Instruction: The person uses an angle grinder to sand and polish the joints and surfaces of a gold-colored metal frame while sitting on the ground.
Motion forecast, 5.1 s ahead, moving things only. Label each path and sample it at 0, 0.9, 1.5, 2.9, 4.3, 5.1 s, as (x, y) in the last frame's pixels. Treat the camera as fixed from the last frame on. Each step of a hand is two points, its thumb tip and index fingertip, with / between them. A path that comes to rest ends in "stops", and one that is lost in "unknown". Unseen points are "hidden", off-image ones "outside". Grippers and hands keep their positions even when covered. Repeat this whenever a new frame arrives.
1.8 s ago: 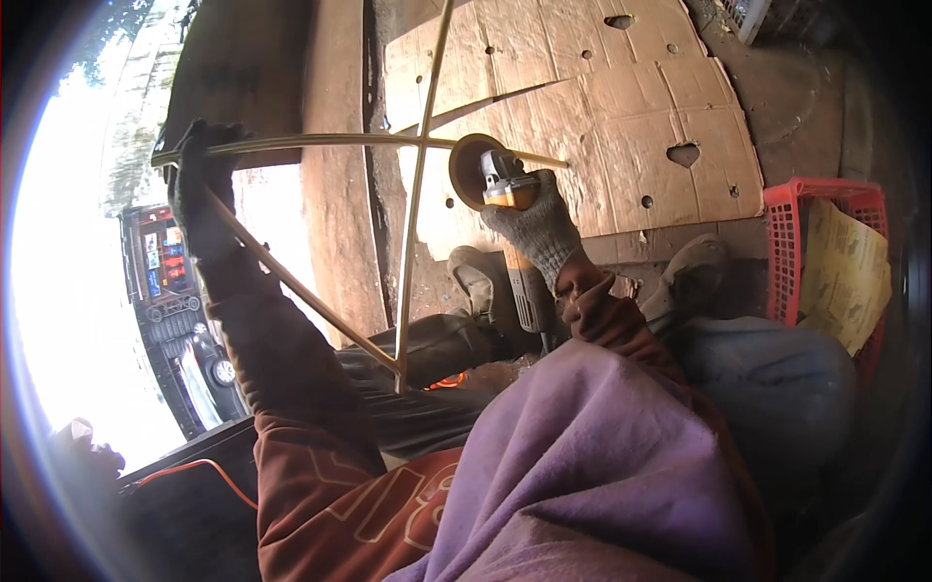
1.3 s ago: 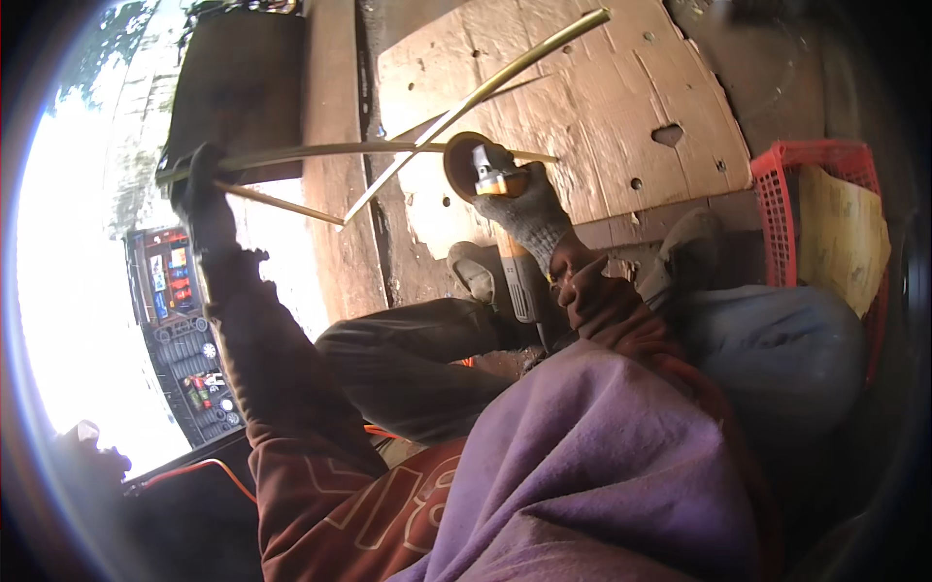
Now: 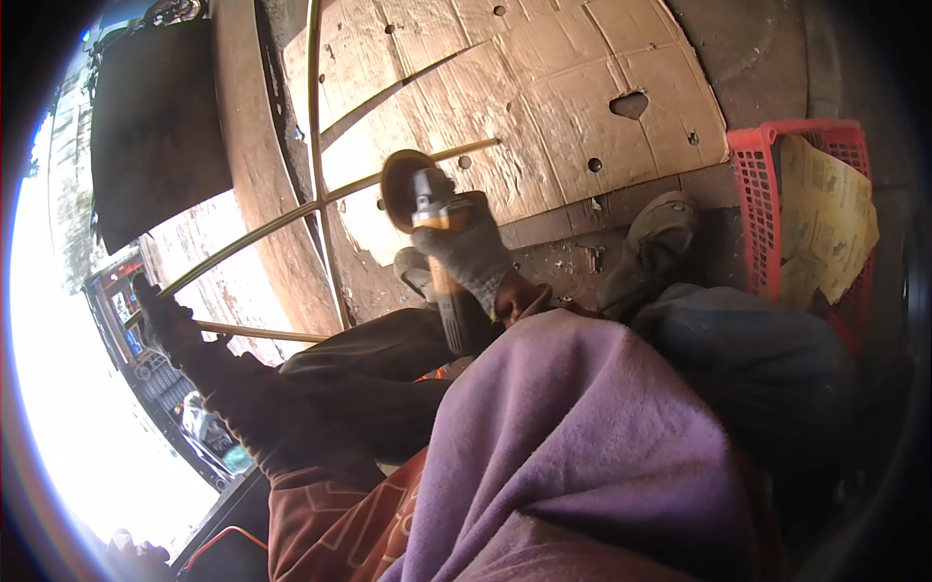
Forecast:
gold metal tube frame: (320, 202) (322, 208) (324, 209) (332, 215) (319, 228) (321, 214)
orange and grey angle grinder: (438, 244) (490, 229) (501, 226) (496, 235) (466, 233) (426, 254)
left hand: (138, 273)/(160, 286) (142, 289)/(152, 278) (144, 296)/(151, 275) (135, 298)/(140, 268) (133, 352)/(138, 304) (145, 303)/(139, 286)
right hand: (424, 227)/(444, 208) (463, 192)/(483, 182) (481, 198)/(496, 187) (472, 200)/(489, 194) (443, 208)/(453, 195) (400, 239)/(409, 212)

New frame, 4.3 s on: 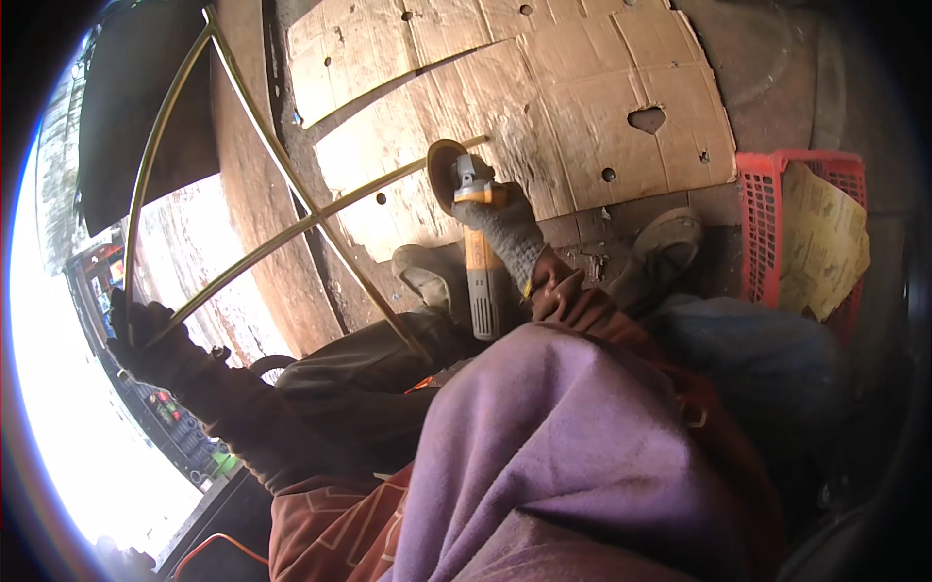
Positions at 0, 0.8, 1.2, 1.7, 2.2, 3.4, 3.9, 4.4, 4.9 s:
gold metal tube frame: (317, 217) (326, 203) (331, 190) (329, 195) (324, 187) (322, 212) (328, 204) (319, 198) (321, 195)
orange and grey angle grinder: (476, 233) (437, 253) (489, 230) (468, 239) (462, 271) (464, 244) (458, 245) (442, 245) (446, 240)
left hand: (113, 344)/(119, 290) (127, 292)/(121, 271) (129, 281)/(122, 266) (132, 280)/(128, 267) (113, 265)/(103, 244) (105, 274)/(90, 259) (95, 302)/(95, 282) (132, 295)/(138, 289) (134, 307)/(124, 280)
right hand: (455, 205)/(465, 193) (413, 235)/(421, 207) (458, 207)/(464, 194) (437, 226)/(462, 189) (428, 269)/(458, 224) (426, 233)/(456, 190) (421, 234)/(450, 184) stops

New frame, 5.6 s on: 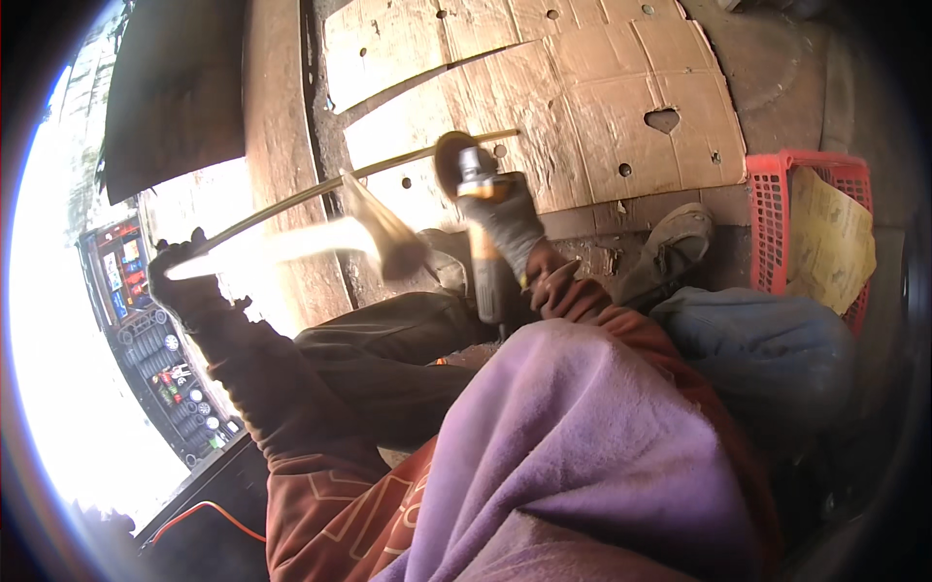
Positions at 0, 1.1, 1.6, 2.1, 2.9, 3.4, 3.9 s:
gold metal tube frame: (347, 178) (336, 167) (344, 164) (353, 163) (382, 117) (526, 112) (535, 136)
orange and grey angle grinder: (482, 226) (513, 194) (512, 203) (549, 195) (640, 79) (659, 117) (665, 149)
left hand: (175, 244)/(170, 237) (144, 239)/(150, 226) (145, 243)/(147, 221) (159, 244)/(161, 195) (174, 329)/(148, 273) (364, 200)/(358, 171) (409, 188)/(418, 173)
right hand: (460, 195)/(485, 175) (493, 164)/(508, 157) (489, 169)/(504, 157) (541, 152)/(540, 156) (647, 81)/(662, 61) (732, 127)/(740, 101) (675, 75)/(692, 50)

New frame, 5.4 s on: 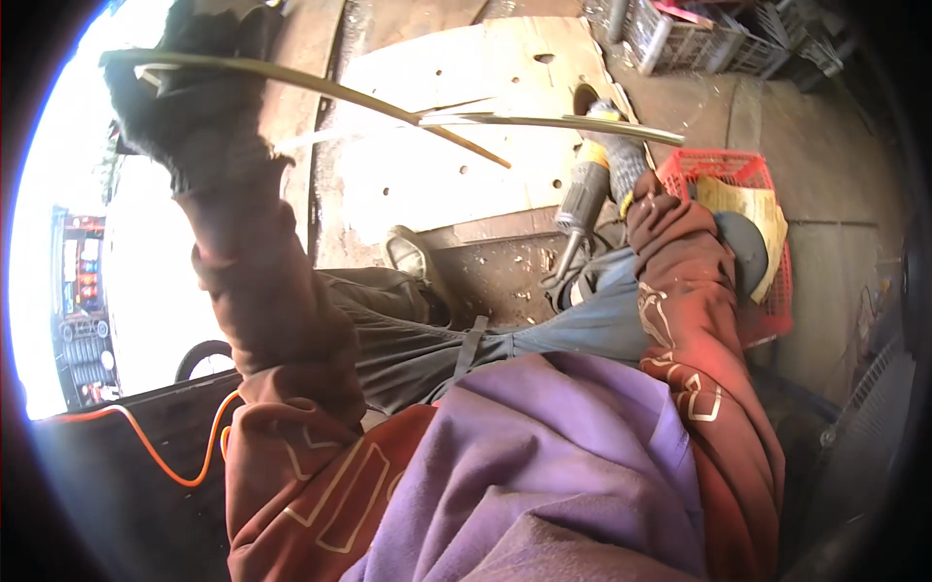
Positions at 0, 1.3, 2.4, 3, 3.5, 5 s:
gold metal tube frame: (422, 121) (350, 107) (350, 157) (348, 171) (340, 168) (363, 137)
orange and grey angle grinder: (591, 163) (546, 225) (489, 221) (428, 203) (446, 196) (416, 189)
left hand: (114, 79)/(191, 12) (173, 59)/(229, 30) (141, 159)/(186, 134) (189, 146)/(193, 152) (173, 132)/(194, 138) (215, 85)/(214, 97)
right hand: (578, 111)/(584, 110) (532, 192)/(532, 197) (479, 191)/(480, 193) (409, 182)/(427, 176) (432, 172)/(444, 172) (408, 160)/(414, 164)

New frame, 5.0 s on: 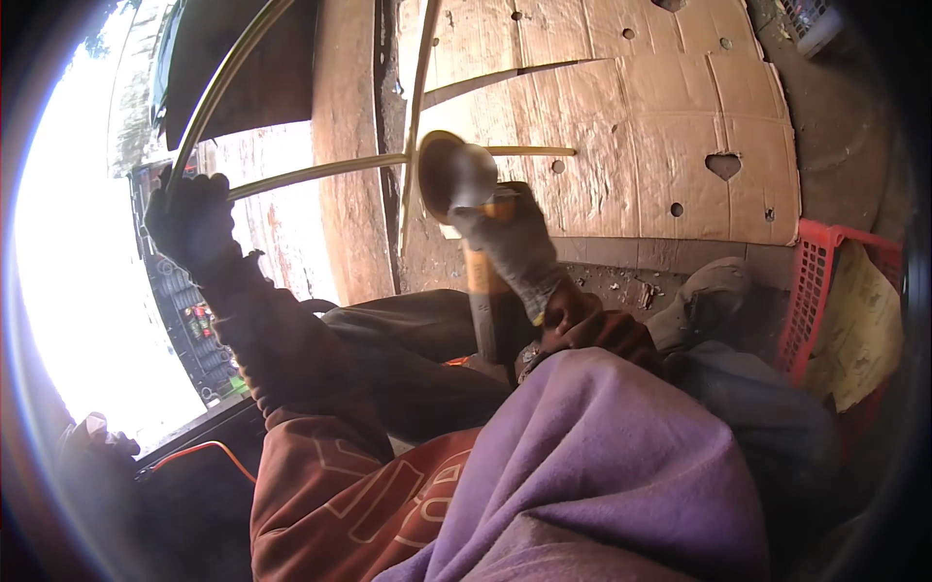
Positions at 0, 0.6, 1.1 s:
gold metal tube frame: (409, 156) (395, 165) (389, 172)
orange and grey angle grinder: (482, 244) (522, 238) (506, 240)
left hand: (188, 179)/(196, 190) (205, 199)/(205, 205) (216, 203)/(223, 207)
right hand: (469, 205)/(482, 197) (506, 202)/(519, 196) (489, 210)/(513, 191)

